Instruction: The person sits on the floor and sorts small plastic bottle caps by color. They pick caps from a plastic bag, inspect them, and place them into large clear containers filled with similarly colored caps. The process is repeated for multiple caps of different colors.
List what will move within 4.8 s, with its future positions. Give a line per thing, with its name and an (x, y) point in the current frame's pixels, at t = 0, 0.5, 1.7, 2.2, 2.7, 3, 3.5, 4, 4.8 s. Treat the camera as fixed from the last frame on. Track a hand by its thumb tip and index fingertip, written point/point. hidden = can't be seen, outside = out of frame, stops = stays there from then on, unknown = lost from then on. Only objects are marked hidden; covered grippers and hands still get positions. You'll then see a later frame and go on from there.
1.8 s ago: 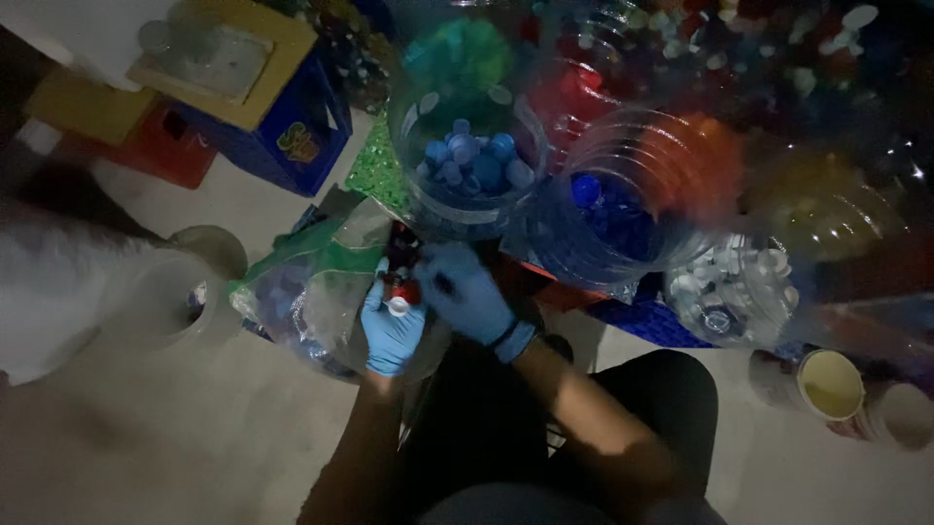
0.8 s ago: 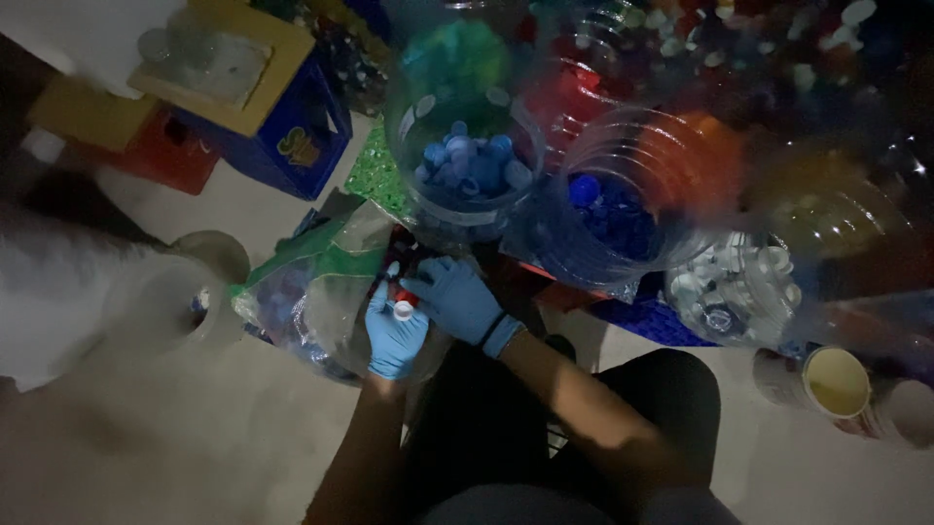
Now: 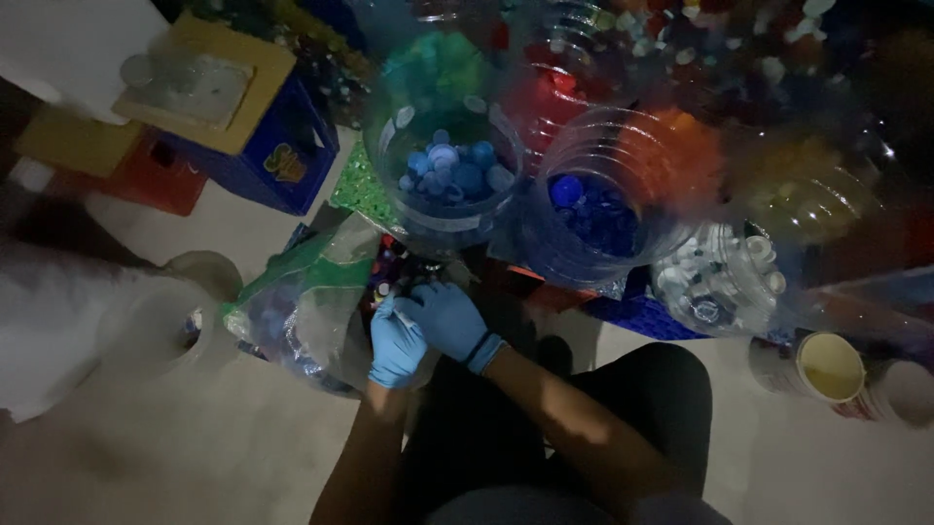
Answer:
white bottle cap: (404, 320) (407, 320) (398, 317) (405, 314) (406, 322) (410, 323) (394, 332) (389, 344) (384, 324)
red bottle cap: (406, 308) (410, 307) (602, 64) hidden hidden hidden hidden hidden hidden
dark maroon bottle cap: hidden hidden (398, 291) (402, 283) (403, 292) (414, 283) (423, 279) hidden hidden
left hand: (400, 286)/(398, 291) (399, 284)/(401, 289) (386, 291)/(394, 276) (391, 283)/(405, 270) (392, 284)/(396, 285) (395, 284)/(404, 275) (377, 296)/(390, 289) (358, 291)/(389, 282) (339, 296)/(369, 285)
right hand: (402, 320)/(399, 302) (403, 311)/(394, 291) (597, 83)/(609, 62) (574, 79)/(565, 64) (406, 304)/(399, 278) (402, 293)/(402, 266) (413, 281)/(413, 258) (384, 315)/(390, 301) (385, 321)/(393, 297)

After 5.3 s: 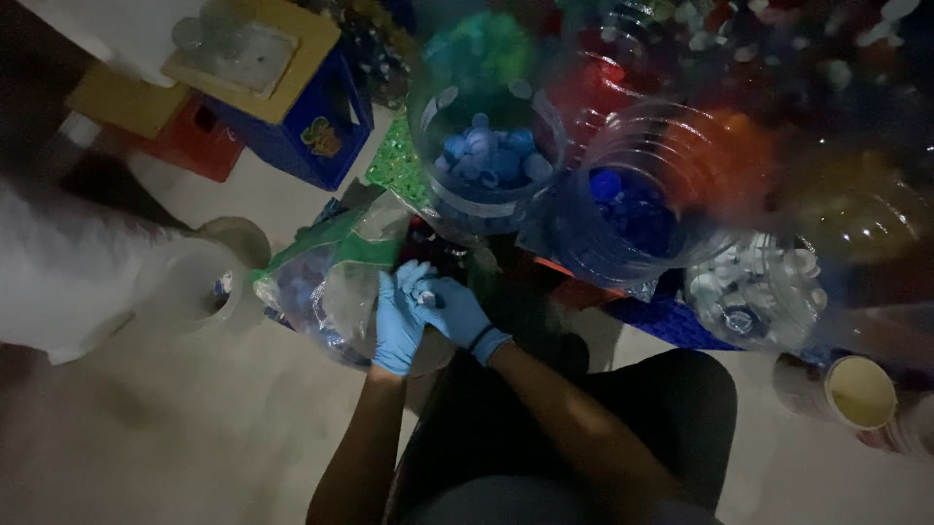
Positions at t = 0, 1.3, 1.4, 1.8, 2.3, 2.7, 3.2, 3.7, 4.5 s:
white bottle cap: (426, 298) (888, 288) (866, 285) hidden hidden hidden hidden hidden hidden
left hand: (382, 270)/(413, 261) (419, 322)/(422, 302) (419, 321)/(421, 303) (422, 322)/(418, 313) (445, 330)/(435, 294) (425, 314)/(401, 321) (403, 330)/(399, 353) (454, 307)/(447, 298) (405, 274)/(426, 285)
right hand: (409, 302)/(415, 280) (860, 293)/(896, 273) (859, 289)/(889, 270) (842, 289)/(849, 276) (508, 286)/(506, 269) (444, 293)/(442, 281) (456, 282)/(453, 273) (456, 283)/(451, 273) (438, 273)/(432, 266)

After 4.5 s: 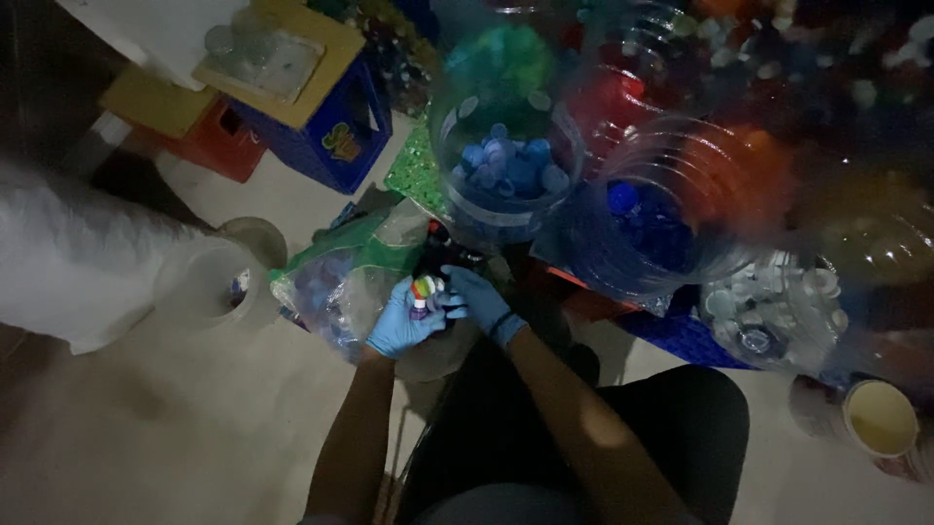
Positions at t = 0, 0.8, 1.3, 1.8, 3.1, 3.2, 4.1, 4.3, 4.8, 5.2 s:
translucent bottle cap: hidden hidden hidden hidden hidden hidden (435, 286) (446, 287) (625, 291) (902, 304)
purple bottle cap: (419, 312) (418, 316) (425, 316) (433, 313) (434, 290) (439, 285) (424, 283) (432, 284) (438, 288) (442, 294)
lime green bottle cap: (428, 286) (430, 293) (431, 293) (425, 294) hidden hidden (413, 271) (416, 272) (424, 273) (430, 273)
left hand: (415, 275)/(436, 287) (421, 285)/(436, 297) (428, 282)/(444, 289) (424, 277)/(435, 289) (409, 274)/(430, 266) (414, 271)/(433, 263) (406, 258)/(416, 254) (409, 261)/(415, 256) (414, 273)/(428, 263) (419, 270)/(439, 260)
right hand: (448, 275)/(442, 269) (441, 283)/(434, 269) (434, 298)/(428, 276) (437, 284)/(439, 268) outside outside (431, 289)/(435, 275) (444, 287)/(448, 278) (611, 300)/(629, 278) (884, 308)/outside

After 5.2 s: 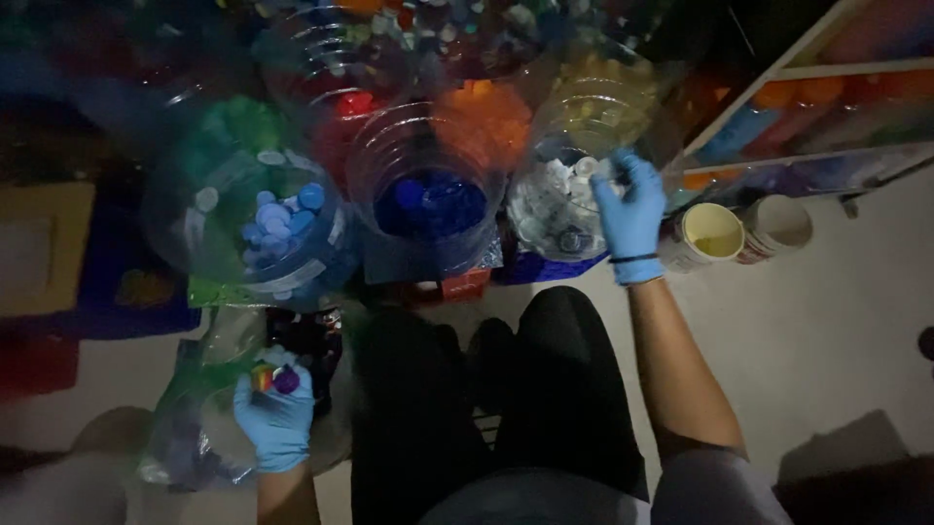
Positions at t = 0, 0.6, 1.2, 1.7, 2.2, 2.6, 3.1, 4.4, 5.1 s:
yellow bottle cap: (263, 378) (255, 378) (232, 396) (258, 379) (274, 371) (280, 368) (387, 267) hidden hidden
red-orange bottle cap: (267, 382) (259, 383) (234, 402) (259, 386) (278, 371) (282, 370) (271, 385) (290, 372) (267, 390)
lime green bottle cap: (261, 370) hidden hidden (260, 374) (278, 380) hidden hidden (298, 375) (277, 394)
light blue bottle cap: hidden hidden hidden hidden hidden hidden hidden (288, 350) (260, 338)
left hand: (246, 375)/(262, 353) (237, 373)/(245, 361) (202, 394)/(209, 381) (247, 379)/(239, 367) (264, 368)/(255, 358) (272, 368)/(259, 360) (265, 380)/(257, 369) (286, 361)/(284, 353) (263, 386)/(263, 359)
right hand: (595, 178)/(616, 153) (300, 362)/(296, 334) (274, 379)/(271, 348) (262, 381)/(260, 362) (277, 376)/(263, 356) (278, 369)/(265, 352) (395, 283)/(382, 253) (349, 314)/(335, 299) (252, 339)/(249, 320)

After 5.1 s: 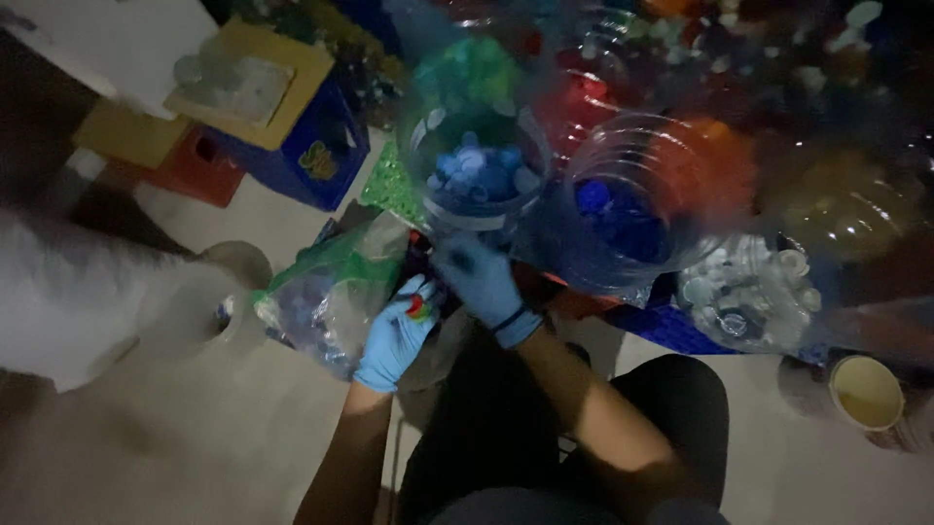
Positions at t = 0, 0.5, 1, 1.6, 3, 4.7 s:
red-orange bottle cap: (414, 305) (414, 298) (434, 307) (434, 281) (410, 284) hidden
lime green bottle cap: (420, 312) (417, 309) (431, 300) (448, 288) outside hidden
left hand: (415, 299)/(422, 276) (399, 290)/(418, 268) (424, 289)/(433, 274) (426, 284)/(431, 279) (399, 288)/(403, 280) (425, 324)/(413, 305)
right hand: (438, 257)/(441, 240) (435, 225)/(433, 196) (428, 310)/(424, 291) (454, 289)/(452, 267) outside (625, 72)/(625, 50)

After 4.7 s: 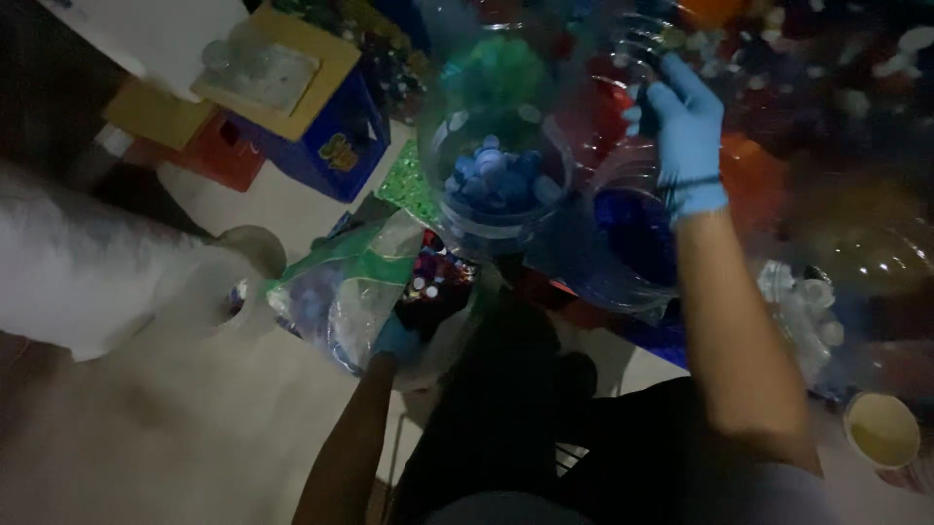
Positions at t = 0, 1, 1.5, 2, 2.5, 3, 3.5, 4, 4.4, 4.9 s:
left hand: (428, 324)/(418, 305) (440, 315)/(422, 301) (393, 286)/(379, 278) (391, 313)/(383, 308) (421, 324)/(404, 329) (419, 315)/(415, 326) (421, 313)/(407, 311) (433, 293)/(423, 295) (413, 289)/(417, 295) (396, 294)/(410, 291)
right hand: (648, 90)/(649, 67) (464, 292)/(455, 285) (454, 301)/(453, 289) (419, 365)/(415, 335) (416, 389)/(413, 372) (431, 391)/(438, 381) (434, 327)/(432, 322) (427, 320)/(429, 293) (420, 311)/(421, 289) (439, 291)/(437, 279)

